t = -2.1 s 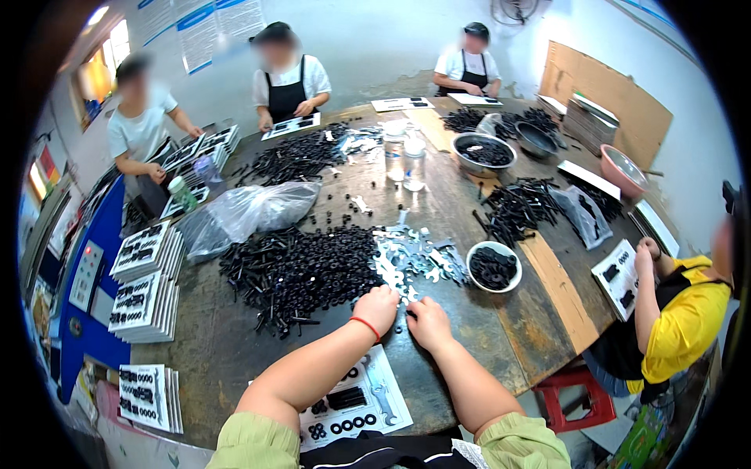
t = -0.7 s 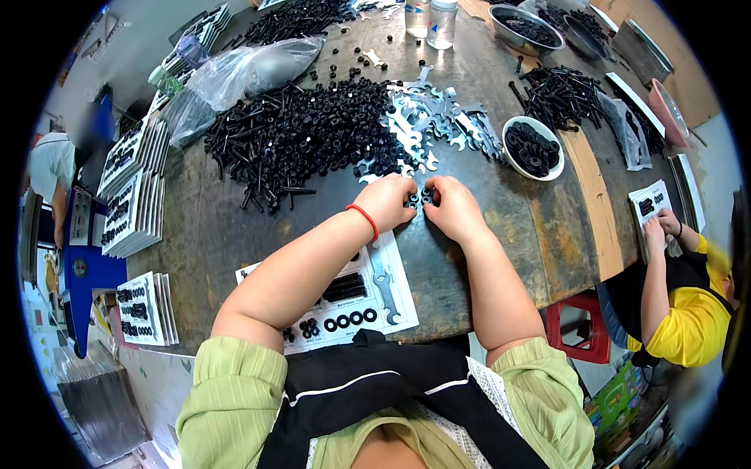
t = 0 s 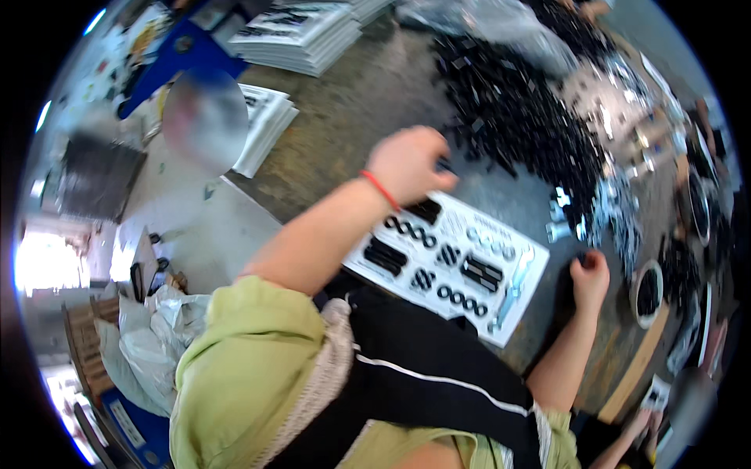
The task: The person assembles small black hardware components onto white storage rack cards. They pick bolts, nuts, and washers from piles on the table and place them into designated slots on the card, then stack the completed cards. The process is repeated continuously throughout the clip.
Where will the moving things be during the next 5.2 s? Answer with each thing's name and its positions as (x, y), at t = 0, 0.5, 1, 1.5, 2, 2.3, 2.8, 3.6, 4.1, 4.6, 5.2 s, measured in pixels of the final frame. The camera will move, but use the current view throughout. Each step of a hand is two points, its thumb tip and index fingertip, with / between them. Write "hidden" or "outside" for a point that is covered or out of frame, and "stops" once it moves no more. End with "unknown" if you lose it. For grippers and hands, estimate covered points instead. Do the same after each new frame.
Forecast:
white storage rack card: (446, 260) (446, 260) (447, 248) (448, 249) (411, 232) (379, 223) (351, 219) (332, 219) (342, 237) (339, 214) (241, 150)
pair of black nuts: (445, 165) (449, 211) (448, 209) (446, 216) (410, 203) (377, 197) (368, 200) (355, 233) (364, 268) (367, 253) (246, 171)
pair of black nuts: (582, 258) (458, 215) (456, 212) (454, 220) (418, 208) (383, 203) (368, 209) (346, 237) (355, 267) (357, 250) (238, 168)
left hand: (451, 179)/(442, 159) (443, 216)/(447, 202) (379, 215)/(378, 172) (378, 262)/(372, 217) (406, 328)/(415, 324) (393, 319)/(405, 323) (302, 301)/(311, 304) (266, 286)/(281, 274) (291, 280)/(304, 271) (275, 260)/(285, 250) (191, 170)/(197, 168)
right hand: (576, 260)/(586, 253) (459, 228)/(465, 215) (524, 269)/(541, 250) (512, 310)/(526, 286) (480, 323)/(489, 292) (420, 337)/(427, 299) (446, 246)/(444, 227) (362, 139)/(363, 130) (405, 180)/(407, 177) (424, 166)/(421, 164) (298, 110)/(301, 113)

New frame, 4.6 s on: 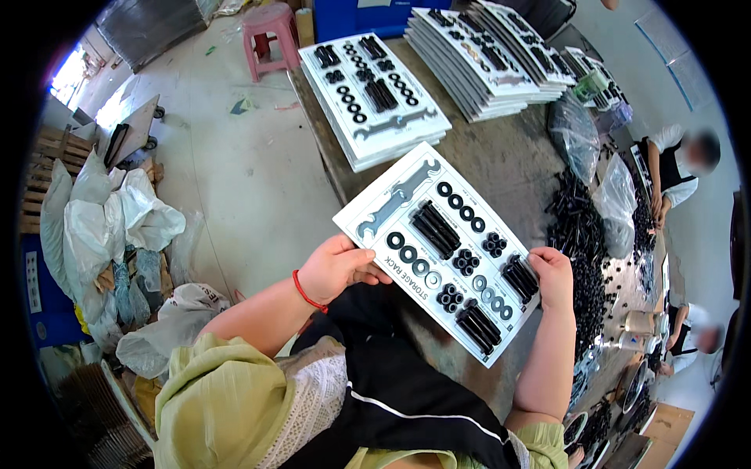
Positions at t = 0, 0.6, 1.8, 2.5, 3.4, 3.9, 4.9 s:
white storage rack card: (446, 250) (395, 112) (403, 67) stops
white storage rack card: outside outside outside (528, 459) (518, 383) (506, 339) (496, 335)
pair of black nuts: (454, 303) (379, 132) hidden hidden hidden hidden hidden
pair of black nuts: (446, 294) (373, 123) hidden hidden hidden hidden hidden
left hand: (369, 254)/(384, 249) (320, 78)/(327, 82) (435, 171)/(446, 154) (558, 366)/(568, 360) (510, 347)/(529, 321) (523, 259)/(535, 240) (541, 231)/(538, 222)
right hand: (529, 260)/(526, 256) (477, 131)/(474, 134) (560, 291)/(568, 285) outside (524, 436)/(530, 433) (540, 387)/(553, 383) (573, 290)/(575, 287)

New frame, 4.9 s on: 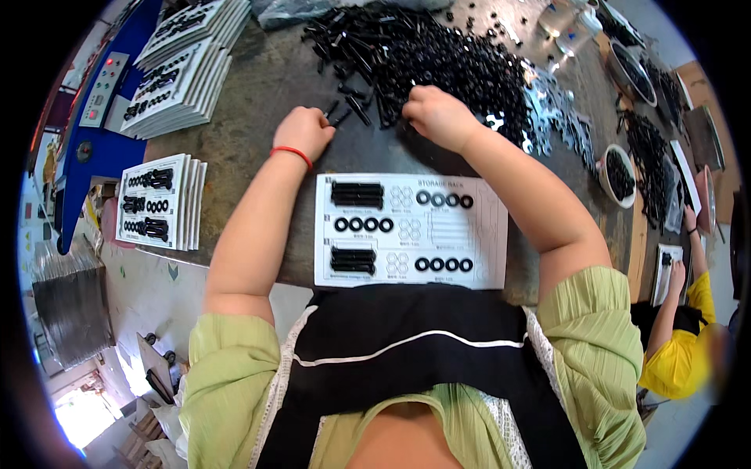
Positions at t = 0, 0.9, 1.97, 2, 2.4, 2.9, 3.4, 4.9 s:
bunch of black bolts: (334, 114) (452, 234) stops
bunch of black bolts: (411, 103) (505, 219) (438, 224) (450, 227) stops
single black nut: hidden (427, 211) (427, 211) (428, 210) (441, 150) (427, 127) stops
small silver wrench: hidden hidden hidden hidden hidden (536, 109) (504, 197) (488, 215)
left hand: (327, 132)/(319, 130) (427, 250)/(426, 226) (388, 226)/(382, 205) (384, 225)/(379, 205) (344, 213)/(338, 197) (271, 189)/(265, 186) stops
right hand: (413, 123)/(413, 118) (506, 234)/(510, 227) (440, 219)/(446, 209) (435, 218)/(443, 210) (454, 159)/(463, 148) (536, 122)/(544, 123) (503, 189)/(511, 195) (546, 117)/(543, 110)

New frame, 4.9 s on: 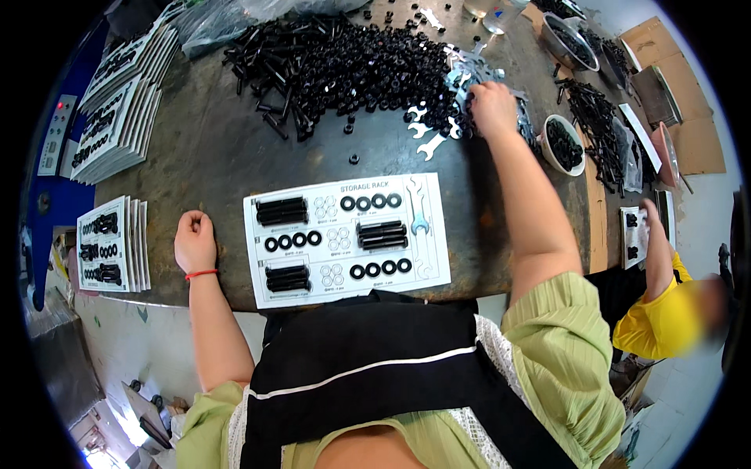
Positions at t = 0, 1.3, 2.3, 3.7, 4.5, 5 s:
small silver wrench: (473, 94) (424, 245) (431, 252) stops
pair of black nuts: hidden hidden hidden (343, 159) (332, 279) (332, 279)
pair of black nuts: hidden hidden hidden (379, 141) (343, 278) (343, 278)
left hand: (203, 219)/(201, 220) (203, 218)/(201, 218) (299, 219)/(288, 177) (344, 172)/(332, 154) (328, 291)/(327, 258) (424, 136)/(425, 115)
right hand: (477, 98)/(473, 92) (418, 262)/(434, 266) (435, 172)/(443, 154) (379, 154)/(382, 135) (360, 277)/(353, 249) (443, 133)/(451, 133)

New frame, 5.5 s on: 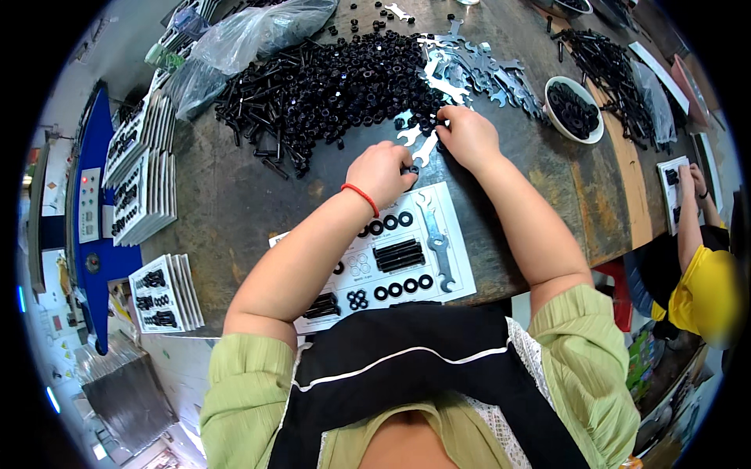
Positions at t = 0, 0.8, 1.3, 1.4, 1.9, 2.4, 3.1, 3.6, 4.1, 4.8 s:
pair of black nuts: (410, 171) (418, 144) (408, 164) (408, 167) (381, 186) (358, 273) stops
pair of black nuts: (441, 122) (441, 150) (442, 157) (442, 159) (445, 165) (365, 272) stops
pair of black nuts: hidden hidden hidden hidden hidden hidden hidden hidden (358, 135) (351, 170)
pair of black nuts: hidden hidden hidden hidden hidden hidden hidden (376, 148) (374, 141) (366, 162)
left hand: (413, 175)/(405, 163) (419, 149)/(416, 139) (415, 178)/(410, 159) (412, 179)/(408, 161) (376, 203)/(366, 185) (346, 288)/(342, 273) (333, 194)/(327, 170) (358, 166)/(347, 156) (346, 147)/(353, 134) (358, 181)/(344, 172)
right hand: (441, 129)/(444, 120) (445, 164)/(443, 150) (445, 169)/(441, 152) (444, 171)/(441, 153) (442, 181)/(443, 160) (370, 284)/(362, 271) (371, 167)/(369, 148) (379, 149)/(378, 141) (382, 145)/(378, 134) (374, 164)/(369, 155)

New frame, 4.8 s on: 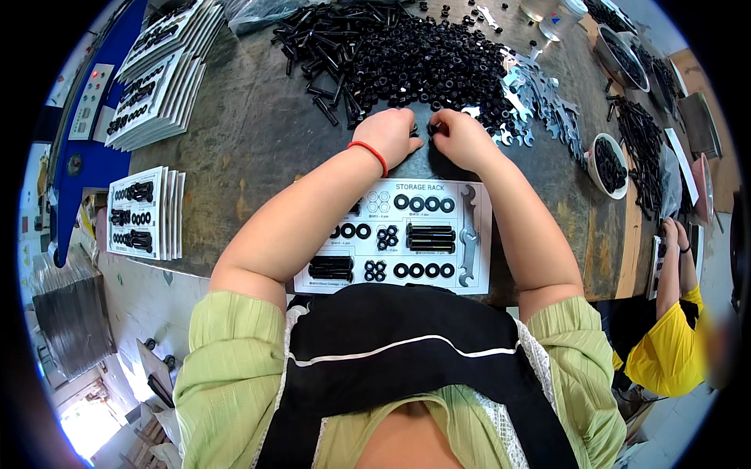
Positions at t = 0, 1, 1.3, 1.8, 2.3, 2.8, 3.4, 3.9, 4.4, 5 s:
white storage rack card: (393, 237) (393, 237) (393, 237) (393, 237) (393, 237) (391, 236) (392, 235) (344, 251) (293, 229) (188, 220)
bunch of black bolts: (431, 244) (431, 244) (431, 244) (431, 244) (431, 244) (431, 244) (430, 251) (374, 266) (319, 245) (187, 233)
bunch of black bolts: (431, 231) (431, 231) (431, 231) (431, 231) (431, 231) (431, 231) (433, 238) (373, 252) (317, 224) (188, 217)
small silver wrench: (468, 212) (468, 212) (468, 212) (468, 212) (468, 212) (468, 212) (473, 221) (414, 231) (370, 198) (216, 203)
small silver wrench: (468, 258) (468, 258) (468, 258) (468, 258) (468, 258) (468, 258) (468, 267) (414, 277) (373, 259) (213, 245)
pair of black nuts: (370, 271) (370, 271) (370, 271) (370, 271) (370, 271) (370, 271) (368, 277) (317, 296) (257, 292) (157, 258)
pair of black nuts: (380, 271) (380, 271) (380, 271) (380, 271) (380, 271) (380, 271) (378, 277) (326, 296) (266, 290) (163, 258)
pair of black nuts: (383, 238) (383, 238) (383, 238) (383, 238) (378, 238) (370, 244) (378, 248) (318, 268) (249, 256) (158, 232)
pair of black nuts: (393, 238) (393, 238) (393, 238) (393, 238) (388, 238) (380, 244) (388, 248) (328, 268) (257, 255) (163, 232)
pair of black nuts: (414, 131) (372, 171) (357, 186) (362, 210) (361, 212) (361, 212) (368, 216) (306, 239) (232, 222) (153, 207)
pair of black nuts: (434, 129) (436, 156) (403, 181) (371, 209) (371, 211) (371, 211) (380, 215) (317, 237) (241, 216) (158, 204)
left hand: (416, 144)/(404, 130) (411, 176)/(407, 165) (357, 194)/(356, 175) (359, 218)/(360, 196) (367, 248)/(370, 234) (300, 279)/(297, 265) (306, 299)/(317, 311) (265, 310)/(276, 301) (207, 314)/(212, 300) (131, 271)/(138, 269)
right hand: (438, 135)/(434, 124) (432, 166)/(435, 149) (402, 194)/(407, 170) (386, 219)/(383, 194) (395, 251)/(392, 232) (464, 200)/(468, 179) (456, 191)/(455, 191) (387, 203)/(388, 204) (324, 159)/(326, 163) (199, 172)/(201, 174)

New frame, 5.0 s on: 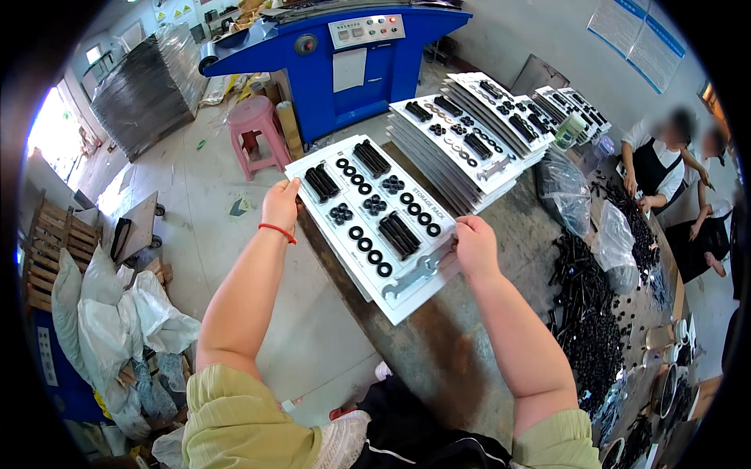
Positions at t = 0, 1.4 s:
left hand: (298, 177)/(305, 186) (503, 332)/(519, 299)
right hand: (459, 224)/(451, 224) (596, 345)/(594, 343)

